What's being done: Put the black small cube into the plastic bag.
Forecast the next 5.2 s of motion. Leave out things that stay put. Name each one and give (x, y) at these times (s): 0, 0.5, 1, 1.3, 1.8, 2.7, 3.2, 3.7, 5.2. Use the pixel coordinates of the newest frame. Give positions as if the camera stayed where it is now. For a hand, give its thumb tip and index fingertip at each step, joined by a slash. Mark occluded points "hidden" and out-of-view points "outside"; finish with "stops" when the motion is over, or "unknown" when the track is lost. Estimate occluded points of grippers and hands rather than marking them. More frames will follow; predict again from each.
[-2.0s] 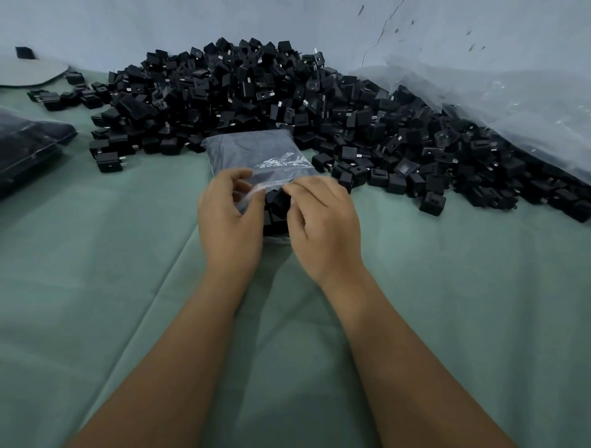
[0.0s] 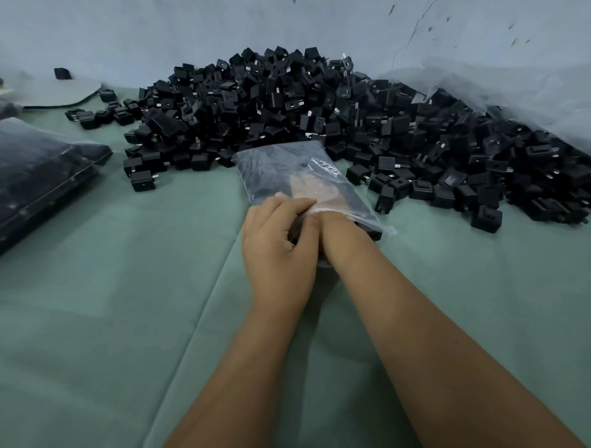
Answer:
clear plastic zip bag: (300, 189) (308, 201) (310, 202) (305, 201) (308, 192) (310, 192) (304, 182) (303, 180) (315, 199)
small black charger cube: (385, 200) (385, 200) (381, 209) (379, 215) (329, 225) (320, 223) hidden hidden hidden
small black charger cube: (487, 218) (487, 218) (487, 218) (487, 218) (487, 218) (487, 218) (487, 218) (487, 218) (415, 227)
left hand: (308, 212)/(312, 202) (306, 208)/(314, 202) (306, 210)/(314, 208) (305, 212)/(313, 211) (308, 212)/(316, 210) (308, 216)/(320, 215) (308, 219)/(315, 211) (310, 216)/(318, 212) (304, 220)/(313, 218)

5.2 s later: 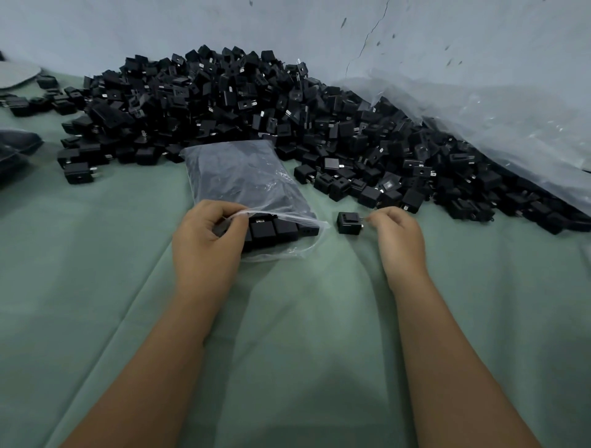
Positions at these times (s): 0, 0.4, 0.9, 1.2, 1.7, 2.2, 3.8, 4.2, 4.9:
clear plastic zip bag: (251, 194) (253, 195) (251, 195) (244, 189) (247, 189) (245, 180) (239, 176) (243, 180) (249, 189)
small black charger cube: (349, 223) (340, 222) (350, 231) (271, 223) (264, 226) hidden hidden hidden hidden
right hand: (369, 216)/(363, 221) (358, 216)/(353, 218) (375, 215)/(373, 243) (293, 216)/(283, 225) (274, 246)/(268, 235) (265, 242)/(265, 212) unknown

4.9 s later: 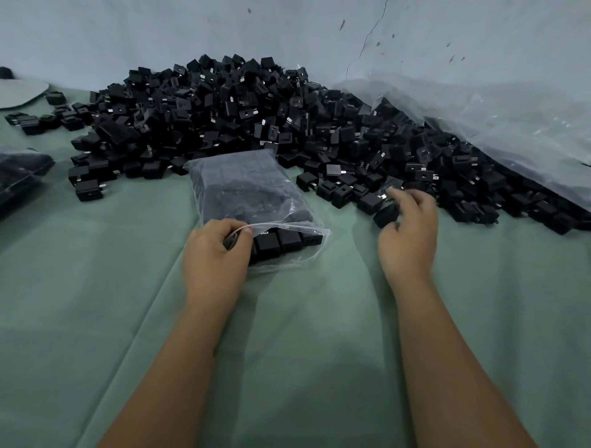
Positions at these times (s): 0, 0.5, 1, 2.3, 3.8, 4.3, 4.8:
small black charger cube: (386, 215) (378, 228) (266, 245) hidden hidden hidden hidden
small black charger cube: (369, 203) (369, 203) (369, 203) (369, 203) (369, 203) (371, 200) (335, 216)
left hand: (245, 227)/(251, 229) (245, 227)/(252, 231) (240, 222)/(248, 213) (247, 230)/(253, 222) (245, 227)/(253, 221) (246, 228)/(254, 227) (244, 225)/(251, 225)
right hand: (400, 227)/(393, 186) (373, 234)/(378, 223) (268, 257)/(271, 240) (248, 248)/(234, 249) (252, 251)/(245, 237) (358, 215)/(356, 191) (329, 224)/(340, 187)

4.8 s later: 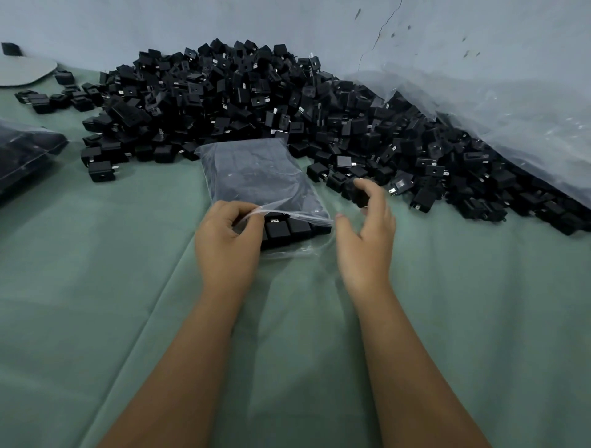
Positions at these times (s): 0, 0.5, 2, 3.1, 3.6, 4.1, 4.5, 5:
small black charger cube: (346, 207) (296, 227) hidden hidden hidden hidden hidden hidden
small black charger cube: (359, 196) (359, 196) (359, 196) (359, 196) (357, 194) (355, 193) (352, 202) (293, 224)
right hand: (341, 214)/(354, 178) (276, 232)/(304, 222) (262, 242)/(259, 221) (259, 224)/(256, 225) (318, 201)/(307, 195) (346, 194)/(349, 179) (349, 213)/(350, 187) (296, 242)/(292, 232)

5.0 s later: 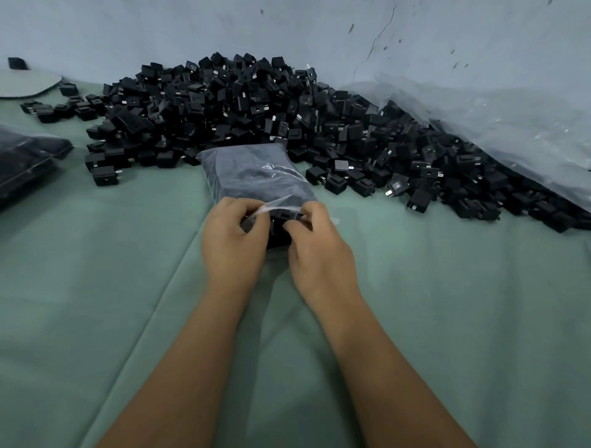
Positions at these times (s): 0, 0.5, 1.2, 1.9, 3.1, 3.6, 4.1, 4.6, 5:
clear plastic zip bag: (261, 188) (261, 186) (262, 189) (262, 187) (281, 193) (282, 207) stops
left hand: (263, 209)/(270, 207) (265, 208)/(273, 206) (265, 209)/(273, 208) (263, 210)/(272, 208) (274, 224)/(279, 221) (285, 245)/(290, 229) (275, 258)/(282, 253) (285, 259)/(286, 256) (294, 258)/(297, 255)
right hand: (297, 240)/(293, 230) (274, 237)/(275, 208) (265, 228)/(266, 212) (264, 224)/(267, 205) (278, 239)/(291, 227) (335, 250)/(323, 229) (375, 242)/(364, 250) (370, 239)/(370, 257) (354, 235)/(364, 256)

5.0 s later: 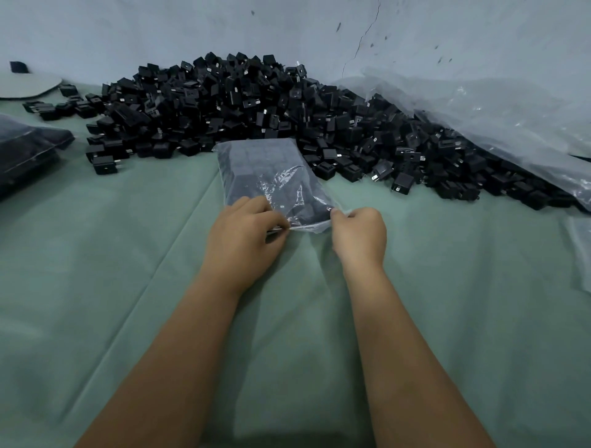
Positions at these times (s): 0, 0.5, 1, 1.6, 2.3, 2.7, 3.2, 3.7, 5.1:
clear plastic zip bag: (272, 185) (272, 185) (280, 188) (293, 192) (294, 188) (296, 190) (296, 189) (297, 190) (289, 189)
left hand: (281, 231)/(284, 229) (281, 234)/(285, 232) (280, 245)/(288, 236) (294, 255)/(292, 245) (298, 243)/(295, 240) (299, 248)/(287, 250) (295, 239)/(287, 240) (293, 243)/(289, 241) (273, 242)/(266, 242)
right hand: (339, 213)/(347, 229) (328, 216)/(331, 234) (341, 211)/(343, 228) (364, 209)/(363, 217) (319, 238)/(315, 227) (315, 247)/(312, 237) (307, 238)/(309, 242) (322, 242)/(316, 244) (314, 236)/(313, 234)

